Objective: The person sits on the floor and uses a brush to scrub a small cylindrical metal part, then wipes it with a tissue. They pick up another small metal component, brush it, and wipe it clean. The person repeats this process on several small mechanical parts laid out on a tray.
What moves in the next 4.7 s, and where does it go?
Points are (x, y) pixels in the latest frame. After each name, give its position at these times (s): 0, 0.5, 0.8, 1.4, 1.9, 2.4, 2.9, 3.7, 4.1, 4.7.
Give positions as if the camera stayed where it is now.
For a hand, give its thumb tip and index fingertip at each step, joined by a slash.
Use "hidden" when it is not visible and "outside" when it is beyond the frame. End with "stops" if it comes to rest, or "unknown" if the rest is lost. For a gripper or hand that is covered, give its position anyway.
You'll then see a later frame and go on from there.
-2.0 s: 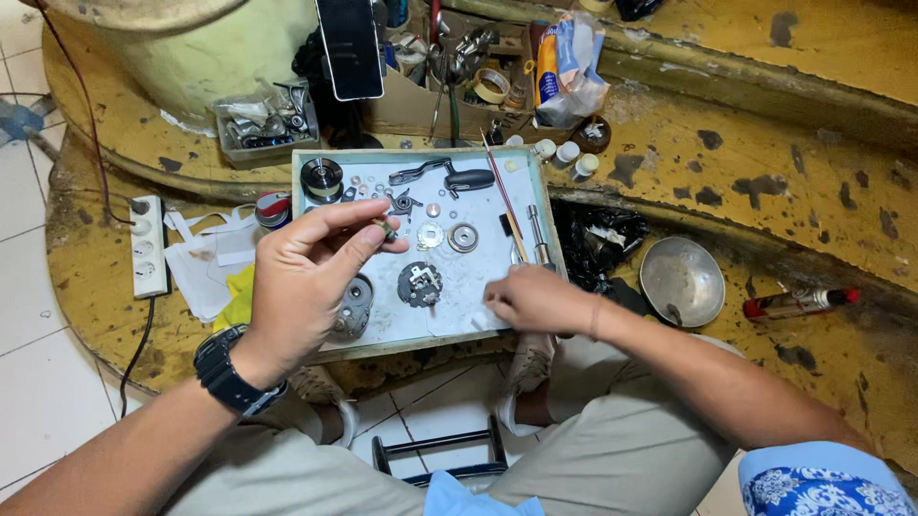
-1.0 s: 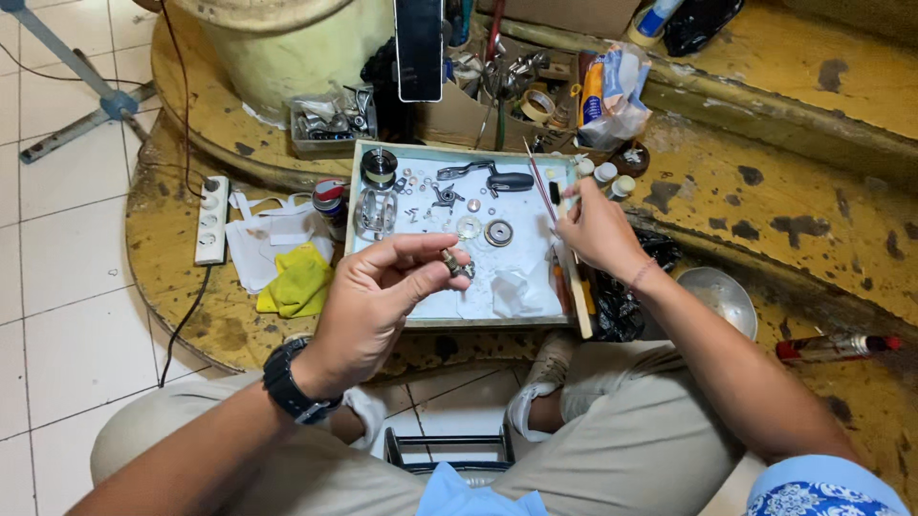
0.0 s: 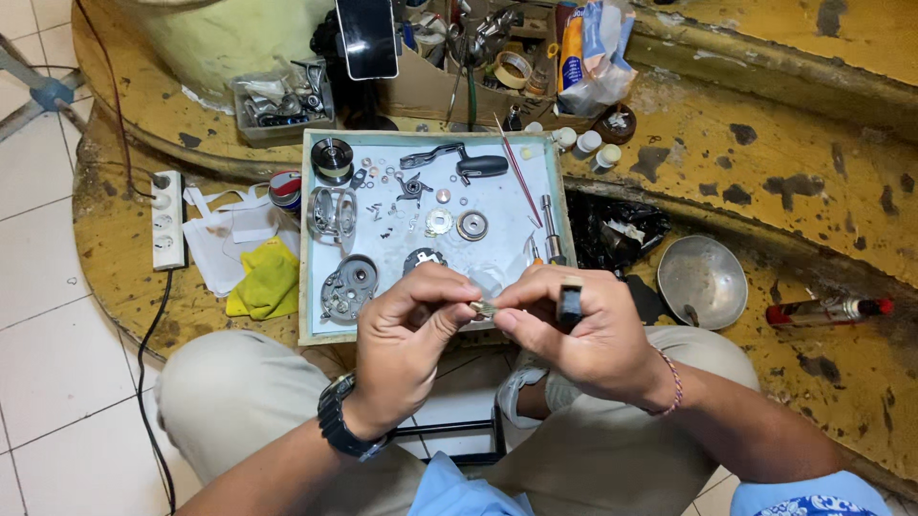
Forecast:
small cylindrical metal pinion gear: (483, 308) (503, 312) (499, 316) (498, 318) (498, 317) (500, 315) (495, 314) (493, 318) stops
wooden brush with black bristles: (568, 315) (596, 317) (596, 320) (606, 328) (614, 330) (619, 333) (599, 319) (568, 297) (540, 308) (550, 310)
left hand: (471, 302)/(473, 291) (485, 315)/(480, 304) (480, 320)/(473, 308) (481, 322)/(474, 311) (481, 322)/(475, 310) (489, 325)/(478, 307) (482, 319)/(474, 308) (488, 333)/(484, 299) (492, 333)/(485, 302) (500, 330)/(492, 300)
right hand: (500, 316)/(493, 319) (518, 323)/(522, 307) (515, 325)/(518, 308) (516, 336)/(518, 310) (511, 335)/(517, 315) (515, 331)/(519, 314) (513, 331)/(513, 301) (510, 311)/(494, 306) (498, 318)/(487, 326) (507, 313)/(495, 314)

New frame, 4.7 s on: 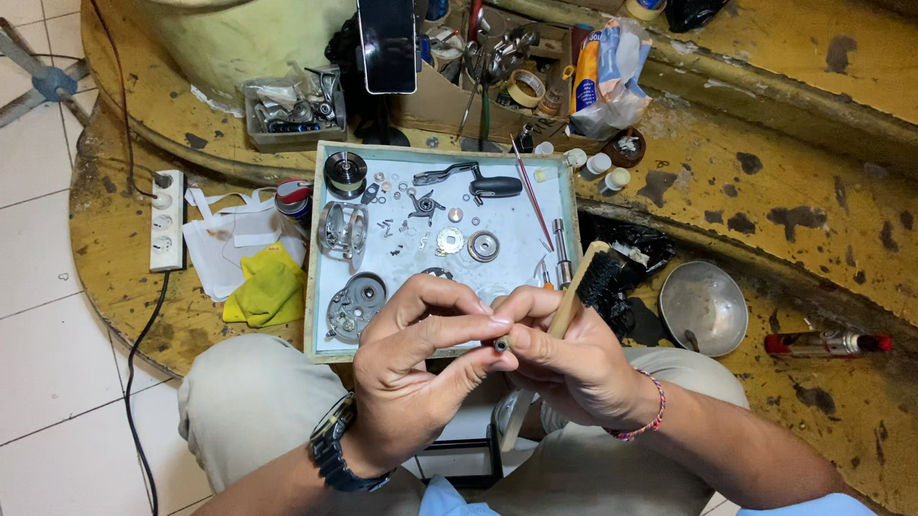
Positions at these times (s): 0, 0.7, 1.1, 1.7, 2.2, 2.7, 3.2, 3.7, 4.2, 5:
small cylindrical metal pinion gear: (501, 344) (495, 331) (502, 328) (499, 327) (505, 329) (514, 327) (516, 327) (513, 327) (507, 333) (507, 344)
wooden brush with black bristles: (556, 330) (579, 329) (594, 343) (593, 339) (597, 345) (596, 343) (596, 343) (596, 347) (606, 368) (601, 349)
left hand: (509, 352)/(501, 323) (504, 338)/(494, 318) (503, 339)/(493, 312) (508, 338)/(496, 304) (508, 340)/(494, 316) (505, 337)/(500, 327) (501, 335)/(503, 329) (508, 337)/(499, 324) (506, 343)/(498, 321) (511, 357)/(500, 336)
right hand: (513, 333)/(500, 332) (511, 328)/(504, 336) (527, 335)/(517, 323) (526, 332)/(518, 321) (528, 335)/(520, 320) (522, 332)/(519, 317) (525, 331)/(520, 316) (522, 334)/(522, 319) (515, 342)/(522, 323) (519, 353)/(519, 331)

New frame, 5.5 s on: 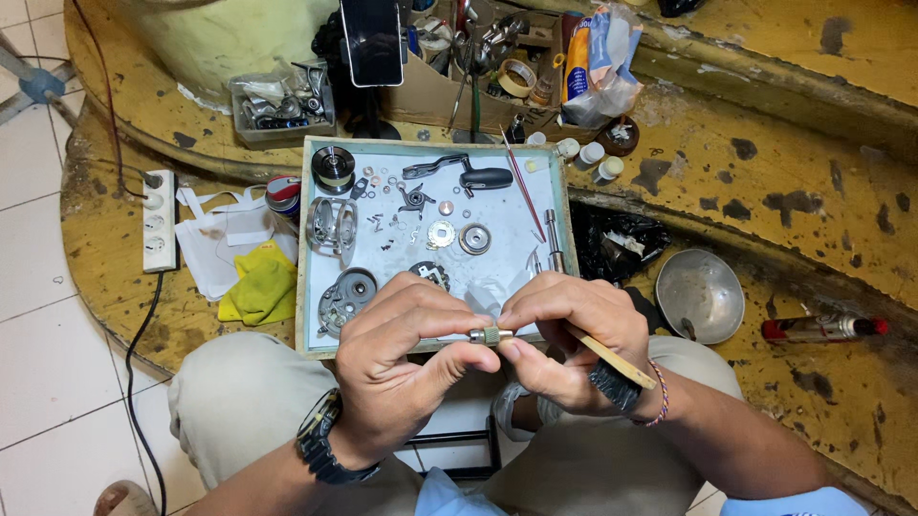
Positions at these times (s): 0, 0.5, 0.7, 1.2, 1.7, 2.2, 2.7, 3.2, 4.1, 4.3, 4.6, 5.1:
small cylindrical metal pinion gear: (491, 335) (494, 329) (485, 317) (479, 289) (480, 300) (476, 302) (482, 295) (483, 295) (476, 290) stops
wooden brush with black bristles: (585, 340) (589, 336) (577, 333) (551, 266) (590, 248) (553, 273) (571, 255) (580, 254) (566, 255) (572, 254) (565, 250) (569, 245)
left hand: (496, 353)/(485, 328) (488, 337)/(485, 313) (481, 325)/(484, 306) (472, 301)/(478, 263) (480, 309)/(477, 275) (487, 315)/(479, 273) (481, 306)/(474, 275) (483, 308)/(474, 278) (479, 301)/(470, 266) (482, 304)/(471, 266) (479, 303)/(469, 266) (477, 298)/(470, 266)
right hand: (504, 342)/(506, 323) (505, 334)/(510, 323) (493, 332)/(500, 315) (539, 268)/(531, 239) (558, 255)/(539, 253) (518, 285)/(510, 285) (530, 270)/(520, 275) (539, 268)/(530, 270) (526, 271)/(516, 276) (535, 269)/(523, 274) (523, 265)/(514, 267) (526, 264)/(520, 264)

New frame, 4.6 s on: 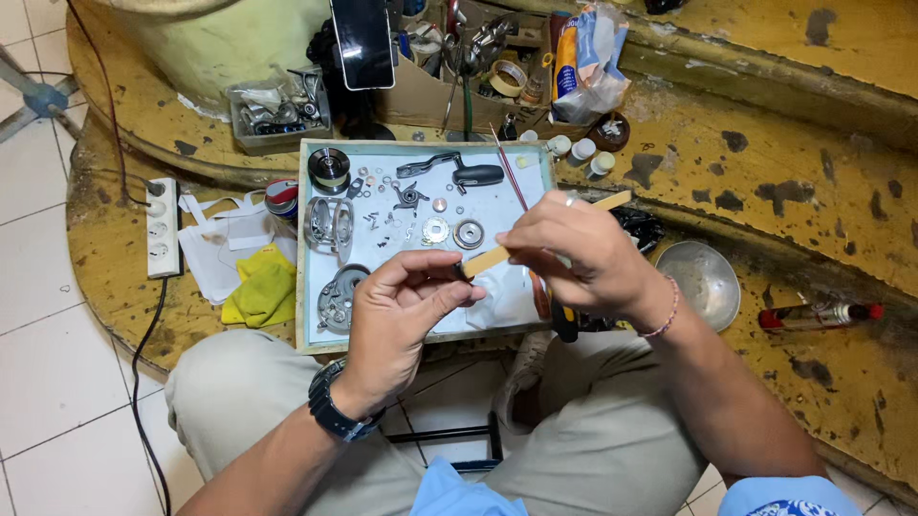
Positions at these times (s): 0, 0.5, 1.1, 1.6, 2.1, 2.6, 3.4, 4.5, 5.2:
small cylindrical metal pinion gear: (463, 277) (466, 273) (464, 270) (461, 268) (458, 268) (449, 257) (450, 265) (452, 270) (454, 275)
wooden brush with black bristles: (546, 234) (551, 229) (541, 243) (534, 243) (534, 242) (555, 225) (533, 273) (591, 197) (558, 227)
left hand: (468, 288)/(457, 254) (465, 284)/(458, 253) (469, 287)/(460, 254) (470, 288)/(457, 250) (464, 285)/(457, 250) (440, 267)/(443, 242) (433, 259)/(446, 247) (433, 268)/(443, 259) (442, 274)/(452, 265)
right hand: (508, 250)/(499, 252) (511, 249)/(505, 249) (506, 262)/(496, 262) (493, 264)/(485, 263) (497, 262)/(491, 262) (518, 236)/(503, 237) (459, 265)/(457, 260) (528, 228)/(523, 222) (500, 263)/(491, 257)

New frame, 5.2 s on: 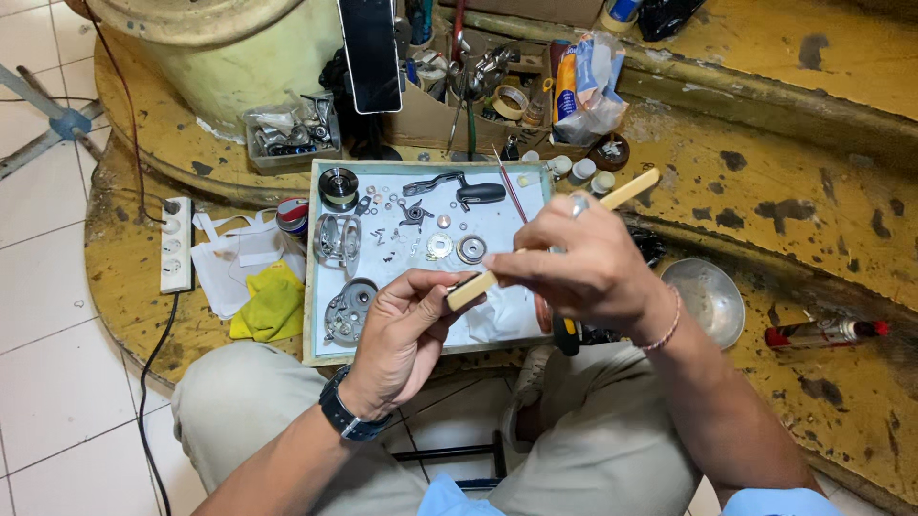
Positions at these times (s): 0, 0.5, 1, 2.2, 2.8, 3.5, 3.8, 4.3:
wooden brush with black bristles: (554, 239) (573, 224) (581, 222) (561, 241) (541, 258) (559, 232) (518, 281) (512, 281)
right hand: (499, 273)/(490, 268) (512, 263)/(507, 258) (525, 239)/(512, 232) (526, 259)/(523, 258) (490, 289)/(488, 279) (512, 254)/(505, 246) (469, 290)/(467, 284) (463, 302)/(459, 284)

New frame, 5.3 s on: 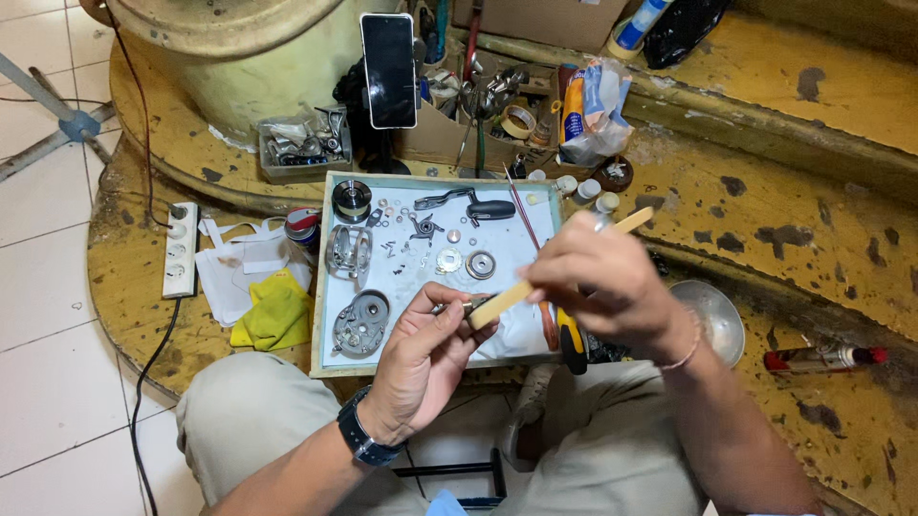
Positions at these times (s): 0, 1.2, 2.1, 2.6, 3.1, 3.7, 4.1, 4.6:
wooden brush with black bristles: (561, 268) (577, 258) (533, 241) (537, 255) (552, 255) (571, 252) (575, 248) (563, 254)
left hand: (460, 310)/(458, 305) (459, 314)/(461, 305) (460, 305)/(464, 272) (446, 297)/(458, 284) (448, 300)/(462, 276) (449, 299)/(457, 298) stops
right hand: (535, 295)/(521, 282) (542, 284)/(532, 267) (525, 251)/(527, 230) (520, 254)/(510, 244) (524, 264)/(515, 252) (537, 273)/(531, 268) (535, 266)/(532, 264) (538, 275)/(516, 265)

